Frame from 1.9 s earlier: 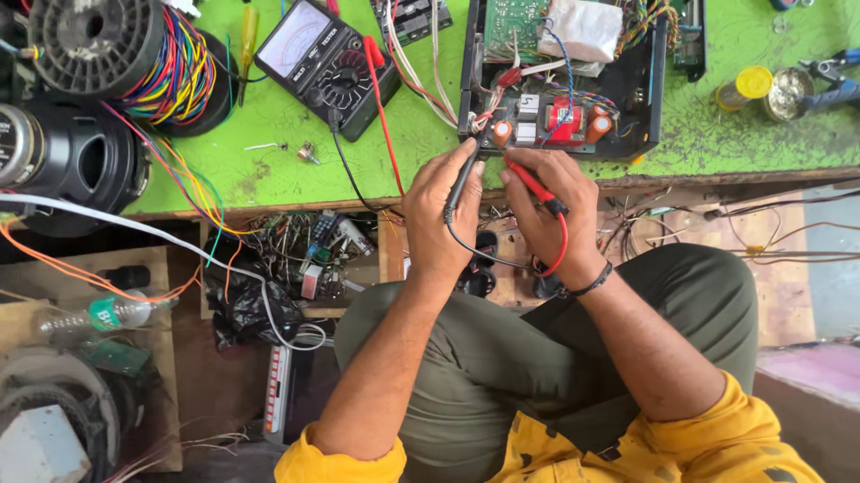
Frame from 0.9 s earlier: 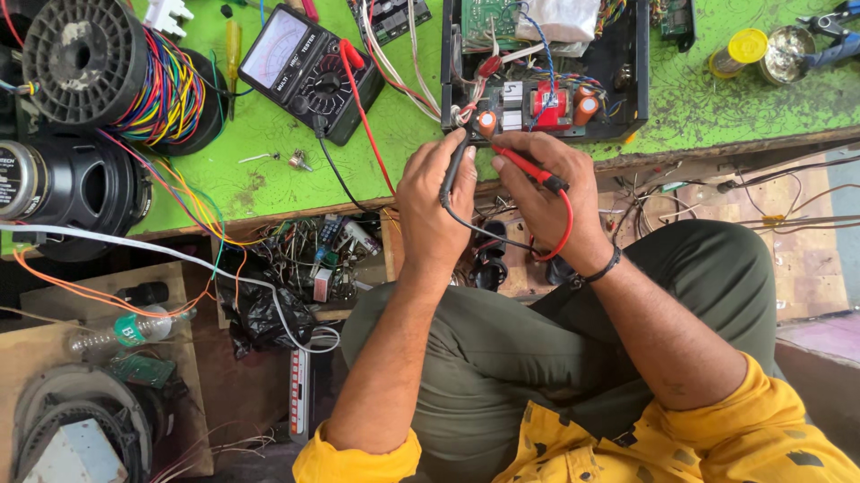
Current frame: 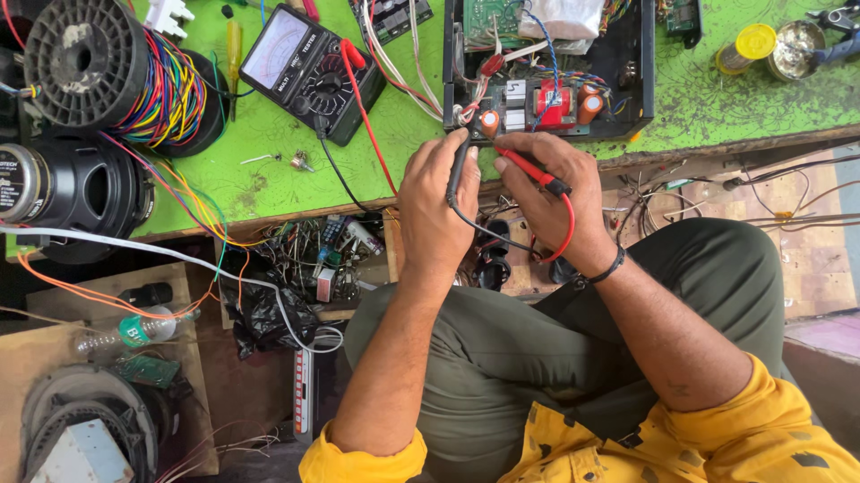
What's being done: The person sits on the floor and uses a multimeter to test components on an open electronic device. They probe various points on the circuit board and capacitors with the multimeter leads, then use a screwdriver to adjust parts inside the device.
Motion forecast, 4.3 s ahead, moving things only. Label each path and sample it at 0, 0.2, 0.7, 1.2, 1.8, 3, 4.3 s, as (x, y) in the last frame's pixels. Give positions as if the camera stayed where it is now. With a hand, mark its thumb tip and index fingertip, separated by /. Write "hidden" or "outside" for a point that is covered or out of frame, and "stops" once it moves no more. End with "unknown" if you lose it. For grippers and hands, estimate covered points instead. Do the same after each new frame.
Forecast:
red multimeter probe: (532, 169) (533, 170) (534, 171) (535, 170) (524, 167) (529, 164) (510, 169)
black multimeter probe: (457, 169) (457, 170) (455, 170) (456, 170) outside outside hidden
left hand: (473, 152)/(464, 129) (474, 152)/(464, 131) (472, 152)/(465, 130) (472, 150)/(465, 128) outside outside outside

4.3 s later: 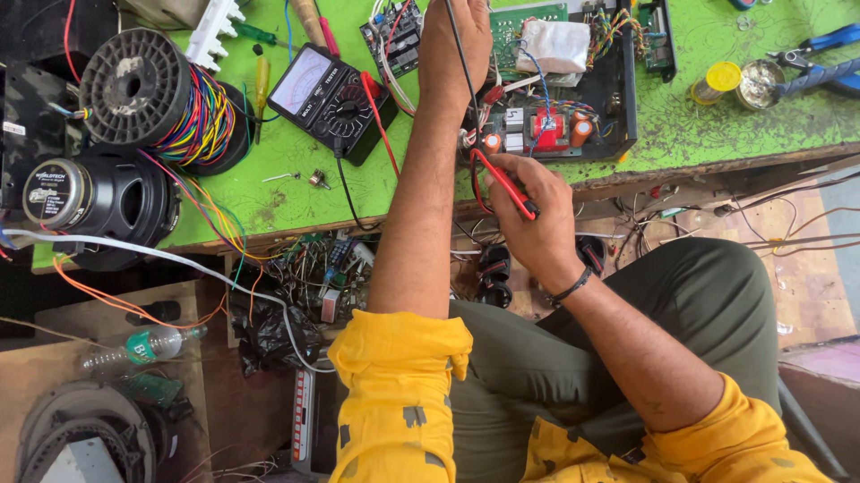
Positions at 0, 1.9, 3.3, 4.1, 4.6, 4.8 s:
red multimeter probe: (511, 189) (502, 213) (506, 214) (513, 206) (507, 211) (526, 233)
left hand: outside outside/(482, 8) outside/(479, 10) outside/(477, 8) outside (469, 3)/outside
right hand: (492, 182)/(495, 163) (489, 197)/(491, 172) (490, 197)/(491, 174) (497, 205)/(497, 175) (496, 203)/(494, 174) (502, 216)/(509, 198)

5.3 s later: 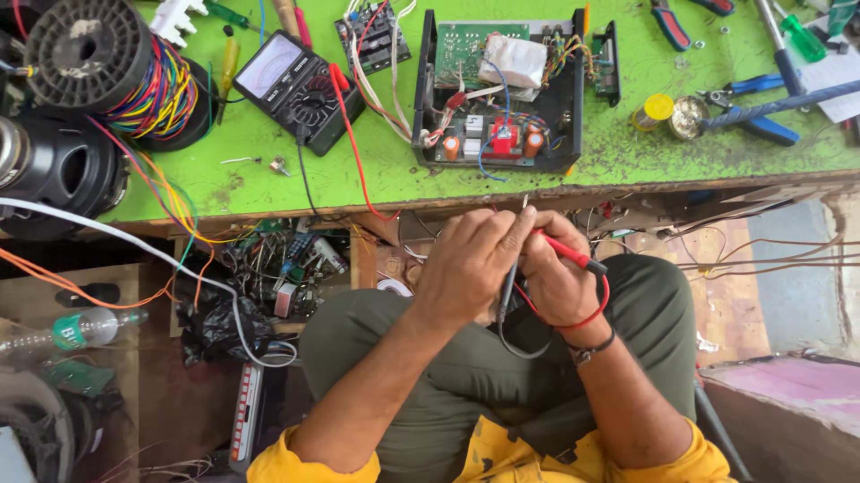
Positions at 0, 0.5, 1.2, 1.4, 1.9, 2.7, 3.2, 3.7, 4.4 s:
red multimeter probe: (568, 252) (648, 238) (530, 238) (528, 238) (511, 243) (504, 243) (504, 241) (537, 249) (507, 259)
black multimeter probe: (511, 275) (603, 220) (512, 193) (498, 193) (493, 199) (486, 196) (488, 195) (485, 197) (492, 181)
left hand: (512, 250)/(524, 207) (487, 183)/(499, 166) (478, 196)/(482, 186) (472, 189)/(477, 177) (481, 197)/(483, 187) (474, 193)/(477, 181) (476, 195)/(477, 185) (465, 183)/(466, 181) (462, 173)/(465, 169)
right hand: (538, 228)/(522, 223) (622, 209)/(624, 196) (485, 197)/(494, 194) (482, 209)/(492, 191) (489, 218)/(491, 173) (488, 216)/(487, 178) (487, 214)/(487, 180) (501, 206)/(514, 167) (468, 225)/(477, 206)

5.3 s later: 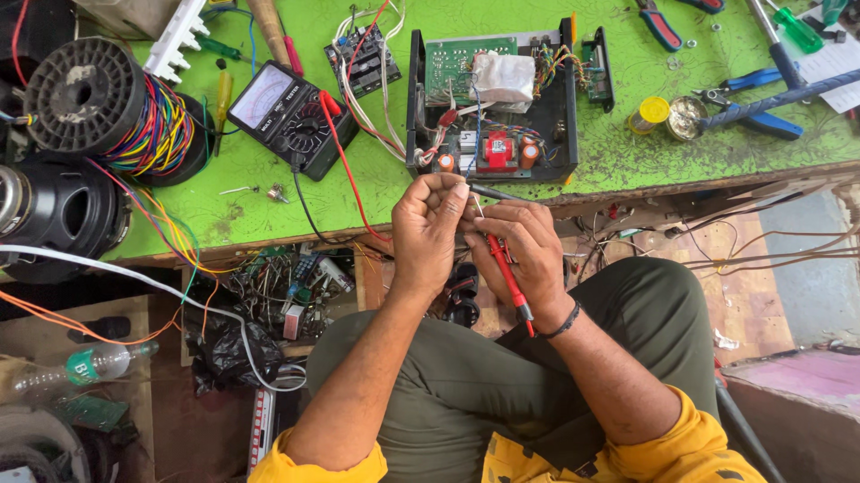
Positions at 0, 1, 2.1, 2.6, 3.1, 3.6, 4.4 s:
red multimeter probe: (508, 275) (514, 276) (494, 248) (530, 218) (522, 223) (520, 217) (528, 220)
black multimeter probe: (492, 193) (492, 193) (486, 227) (547, 222) (538, 224) stops
left hand: (461, 187)/(462, 184) (467, 187)/(468, 181) (462, 188)/(460, 183) (487, 199)/(490, 188) (480, 199)/(487, 193) (486, 194)/(488, 193) (496, 193)/(496, 193)
right hand: (471, 236)/(479, 220) (477, 232)/(486, 219) (476, 230)/(479, 224) (512, 210)/(518, 199) (501, 214)/(507, 203) (503, 209)/(511, 197) (508, 206)/(520, 207)

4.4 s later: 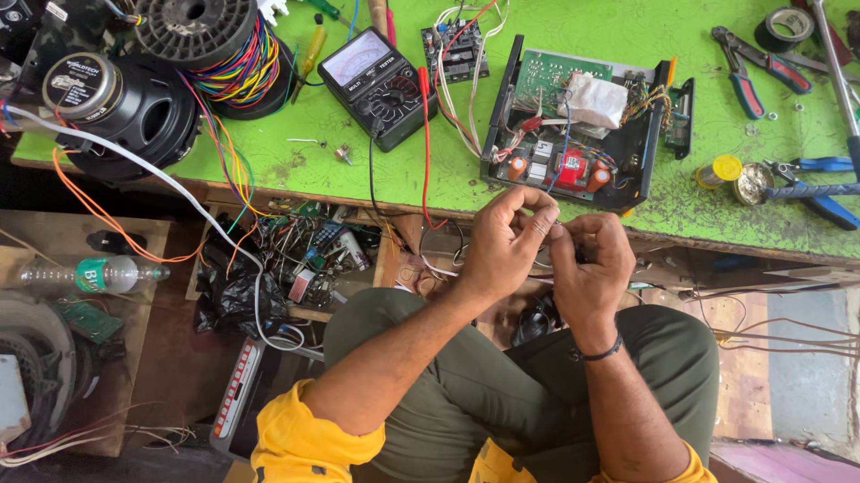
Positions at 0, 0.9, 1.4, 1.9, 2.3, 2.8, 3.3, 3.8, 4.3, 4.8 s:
red multimeter probe: (575, 244) (572, 242) (575, 242) (575, 220) (562, 277) (505, 261) (527, 233) (534, 230) (541, 233) (545, 236)
black multimeter probe: (583, 250) (580, 248) (584, 247) (589, 254) (569, 300) (783, 251) (670, 218) (676, 195) (672, 223) (676, 222)
left hand: (553, 211)/(551, 211) (550, 208)/(548, 207) (548, 209)/(548, 206) (511, 179)/(504, 157) (573, 254)/(581, 219) (553, 226)/(544, 218) (562, 222)/(558, 192) (566, 214)/(562, 186) (573, 219)/(567, 189) (575, 224)/(572, 195)
right hand: (559, 226)/(570, 230) (554, 226)/(567, 231) (556, 225)/(566, 230) (565, 235)/(568, 225) (577, 293)/(564, 271) (811, 251)/(851, 230) (644, 207)/(665, 173) (638, 168)/(661, 153) (638, 196)/(663, 178) (648, 204)/(666, 194)

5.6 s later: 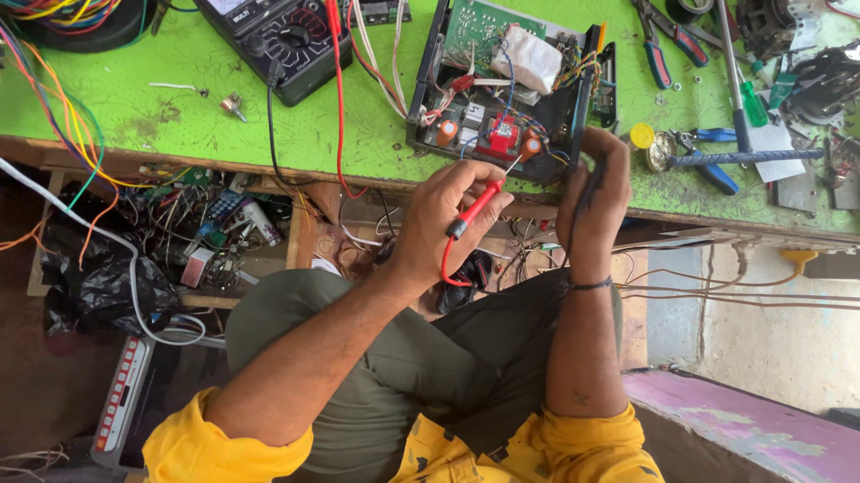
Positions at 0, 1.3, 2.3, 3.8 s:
red multimeter probe: (476, 208) (419, 88) (451, 215) (451, 214)
black multimeter probe: (591, 188) (578, 180) (507, 220) (529, 215)
left hand: (507, 200)/(498, 177) (459, 88)/(454, 73) (469, 208)/(472, 178) (474, 206)/(475, 175)
right hand: (591, 163)/(595, 137) (565, 170)/(572, 150) (496, 202)/(508, 188) (514, 192)/(522, 184)

